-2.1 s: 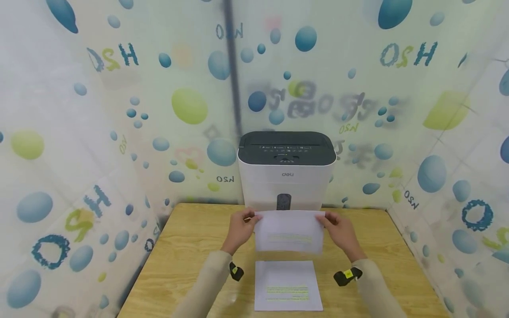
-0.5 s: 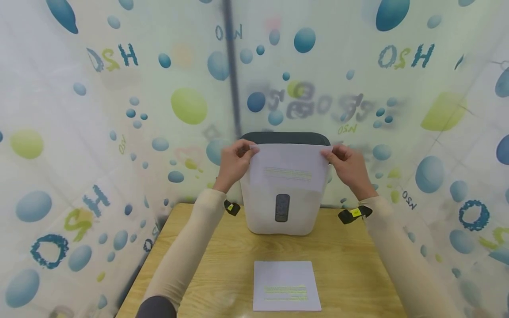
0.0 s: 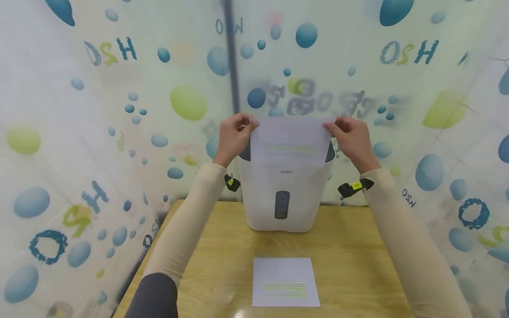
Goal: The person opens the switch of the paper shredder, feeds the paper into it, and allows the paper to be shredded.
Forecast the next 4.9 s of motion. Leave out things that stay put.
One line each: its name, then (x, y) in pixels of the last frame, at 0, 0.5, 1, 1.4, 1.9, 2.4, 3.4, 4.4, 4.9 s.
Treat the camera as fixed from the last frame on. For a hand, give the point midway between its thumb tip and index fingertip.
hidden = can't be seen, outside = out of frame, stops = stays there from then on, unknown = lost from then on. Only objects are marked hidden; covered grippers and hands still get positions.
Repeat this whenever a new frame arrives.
white sheet with yellow highlighting: (289, 142) (290, 126) (290, 119) (288, 120) (288, 123) (288, 126) (287, 132) (286, 141) hidden
left hand: (252, 123) (254, 108) (256, 103) (257, 104) (257, 108) (256, 114) (255, 125) (263, 117) (248, 121)
right hand: (322, 126) (320, 110) (318, 104) (315, 108) (314, 113) (313, 117) (311, 127) (306, 123) (320, 126)

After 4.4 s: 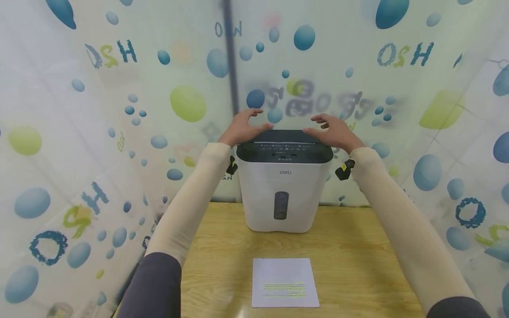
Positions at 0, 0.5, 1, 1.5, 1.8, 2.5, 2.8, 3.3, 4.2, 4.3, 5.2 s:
left hand: (262, 118) (247, 123) (237, 144) (230, 170) (229, 186) (243, 225) (251, 239) (262, 263) (270, 283) (270, 283) (266, 269)
right hand: (304, 124) (318, 127) (330, 148) (334, 175) (335, 190) (321, 226) (311, 239) (297, 261) (293, 276) (293, 275) (304, 268)

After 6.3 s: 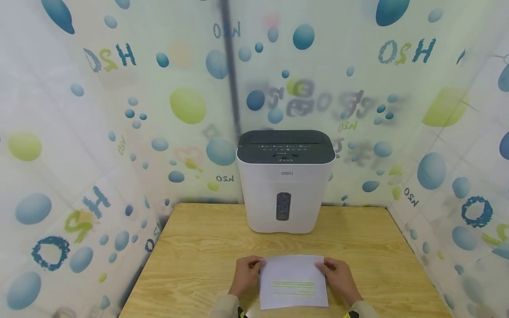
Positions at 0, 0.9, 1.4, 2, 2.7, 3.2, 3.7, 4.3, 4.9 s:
white sheet with yellow highlighting: (293, 281) (292, 267) (290, 252) (290, 231) (289, 206) (290, 189) (290, 167) (289, 136) (289, 122)
left hand: (261, 262) (260, 249) (258, 237) (256, 217) (253, 192) (253, 175) (253, 151) (249, 122) (250, 109)
right hand: (314, 266) (313, 253) (312, 240) (313, 220) (316, 198) (317, 180) (320, 160) (321, 127) (317, 113)

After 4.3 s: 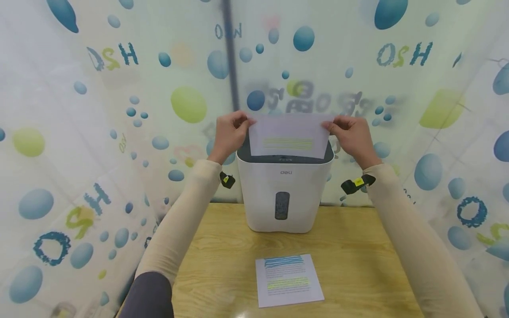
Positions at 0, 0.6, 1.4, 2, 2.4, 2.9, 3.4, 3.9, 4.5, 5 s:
white sheet with yellow highlighting: (289, 135) (288, 122) (285, 122) (285, 125) (285, 127) (286, 129) (286, 132) (285, 135) (285, 141) hidden
left hand: (250, 121) (250, 109) (252, 108) (252, 112) (252, 117) (251, 123) (251, 127) (253, 133) (260, 121) (252, 112)
right hand: (320, 127) (316, 114) (310, 115) (309, 118) (310, 123) (312, 127) (312, 129) (311, 136) (302, 125) (311, 120)

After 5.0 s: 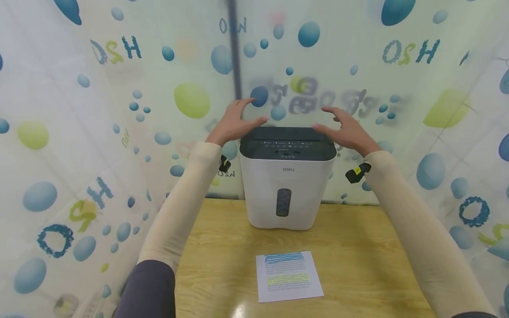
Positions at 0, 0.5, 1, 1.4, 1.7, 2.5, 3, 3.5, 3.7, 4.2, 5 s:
left hand: (255, 108) (241, 130) (229, 156) unknown
right hand: (314, 117) (332, 139) (340, 169) (333, 192) (326, 209) (305, 244) (294, 259) (292, 263) (292, 262) (299, 259) (298, 258)

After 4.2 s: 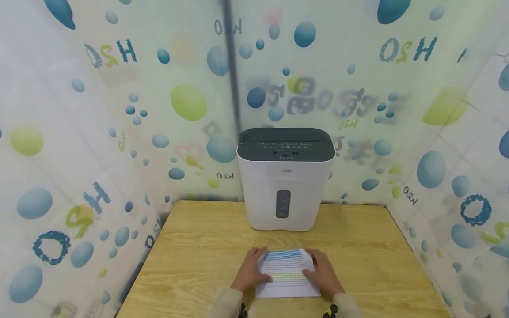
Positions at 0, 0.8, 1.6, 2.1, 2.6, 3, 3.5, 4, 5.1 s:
white sheet with blue and yellow highlighting: (286, 273) (285, 274) (288, 271) (287, 261) (287, 249) (285, 235) (284, 218) (285, 204) (287, 163)
left hand: (266, 263) (259, 266) (258, 255) (257, 248) (257, 236) (253, 224) (251, 207) (253, 192) (254, 149)
right hand: (300, 261) (299, 259) (308, 255) (308, 249) (308, 237) (306, 223) (308, 209) (310, 195) (318, 156)

